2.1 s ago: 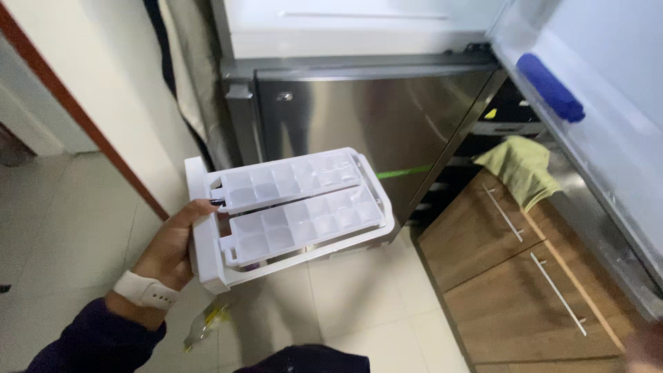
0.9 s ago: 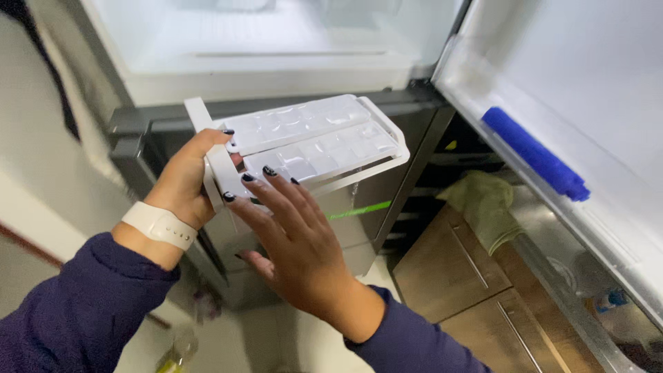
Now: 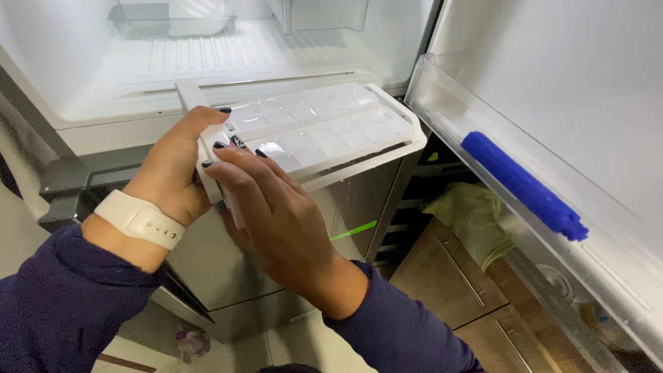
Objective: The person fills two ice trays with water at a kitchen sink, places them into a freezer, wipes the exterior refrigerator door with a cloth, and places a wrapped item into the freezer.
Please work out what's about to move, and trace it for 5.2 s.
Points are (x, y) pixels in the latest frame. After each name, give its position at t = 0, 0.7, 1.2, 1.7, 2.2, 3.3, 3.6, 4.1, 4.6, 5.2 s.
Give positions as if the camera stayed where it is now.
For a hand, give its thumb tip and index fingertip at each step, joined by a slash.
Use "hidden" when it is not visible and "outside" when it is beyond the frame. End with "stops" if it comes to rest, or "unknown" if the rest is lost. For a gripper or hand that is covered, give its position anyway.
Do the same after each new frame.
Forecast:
white ice maker tray: (302, 133) (319, 101) (309, 66) (303, 19) outside outside outside outside outside outside
left hand: (229, 120)/(238, 129) (242, 83)/(247, 95) (242, 49)/(239, 63) outside/(247, 11) outside (264, 8)/(254, 20) (259, 15)/outside (280, 35)/outside (312, 36)/outside (332, 13)/outside
right hand: (232, 195)/(213, 169) (267, 177)/(264, 134) (277, 143)/(271, 91) (285, 86)/(290, 24) (307, 52)/outside (346, 28)/outside (349, 35)/outside (369, 60)/outside (397, 60)/outside (433, 58)/outside

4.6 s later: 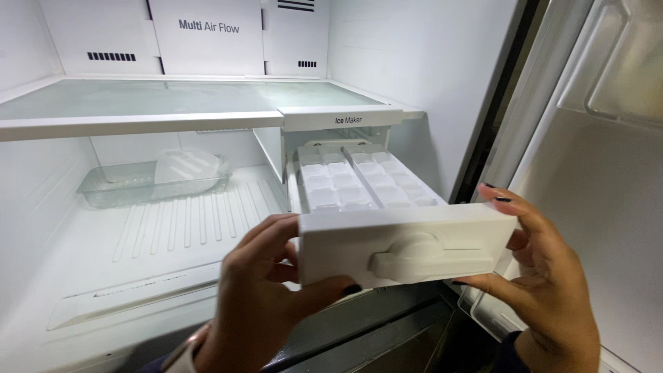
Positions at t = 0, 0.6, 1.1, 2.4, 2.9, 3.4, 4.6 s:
white ice maker tray: (381, 207) (410, 200) (407, 184) (385, 184) (368, 174) (356, 160) (340, 150)
left hand: (353, 281)/(330, 229) (399, 284)/(358, 245) (402, 265)/(366, 223) (385, 246)/(361, 214) (358, 221)/(335, 191) (335, 192)/(306, 156) (294, 167)/(280, 144)
right hand: (462, 282)/(497, 208) (504, 271)/(546, 192) (502, 251)/(539, 176) (453, 228)/(477, 176) (427, 212)/(443, 162) (402, 185)/(415, 137) (365, 171)/(392, 133)

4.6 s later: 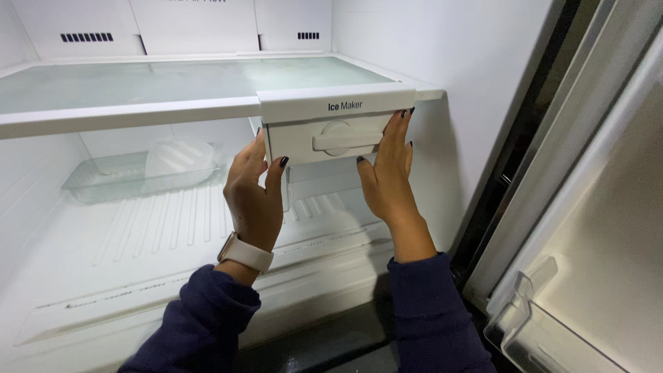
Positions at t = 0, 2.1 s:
left hand: (280, 158)/(262, 132) outside
right hand: (365, 160)/(397, 115) outside

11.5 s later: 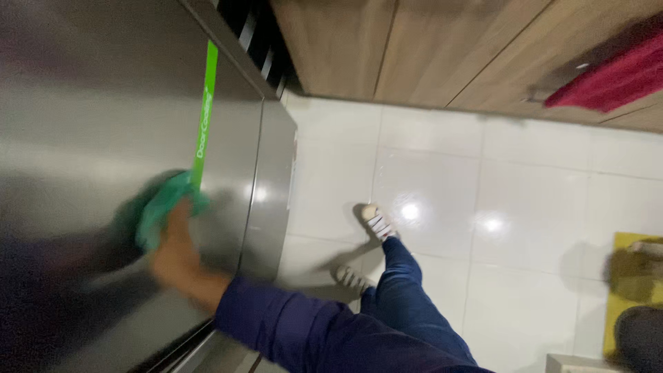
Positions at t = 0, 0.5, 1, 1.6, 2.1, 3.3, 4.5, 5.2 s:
teal green cleaning cloth: (168, 205) (334, 251) (632, 106) outside outside outside hidden hidden
right hand: (162, 228)/(161, 201) (338, 244)/(314, 231) (658, 95)/outside outside outside outside outside outside

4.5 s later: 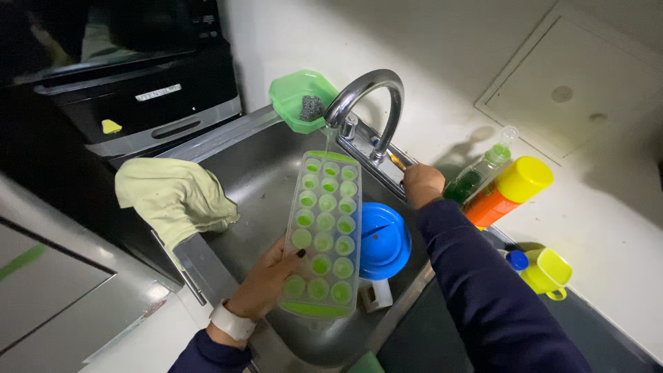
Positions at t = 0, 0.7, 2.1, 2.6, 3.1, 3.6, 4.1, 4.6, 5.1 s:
green ice cube tray: (323, 234) (305, 238) (317, 216) (331, 212) (333, 205) (325, 184) (327, 165) (312, 144) (289, 133)
left hand: (305, 251)/(316, 230) (281, 251)/(292, 235) (295, 220)/(305, 212) (309, 213)/(315, 209) (317, 208)/(322, 203) (312, 192)/(315, 186) (322, 174)/(325, 162) (320, 158)/(304, 141) (296, 152)/(288, 142)
right hand: (405, 182)/(410, 180) (414, 180)/(413, 181) (416, 174)/(417, 180) stops

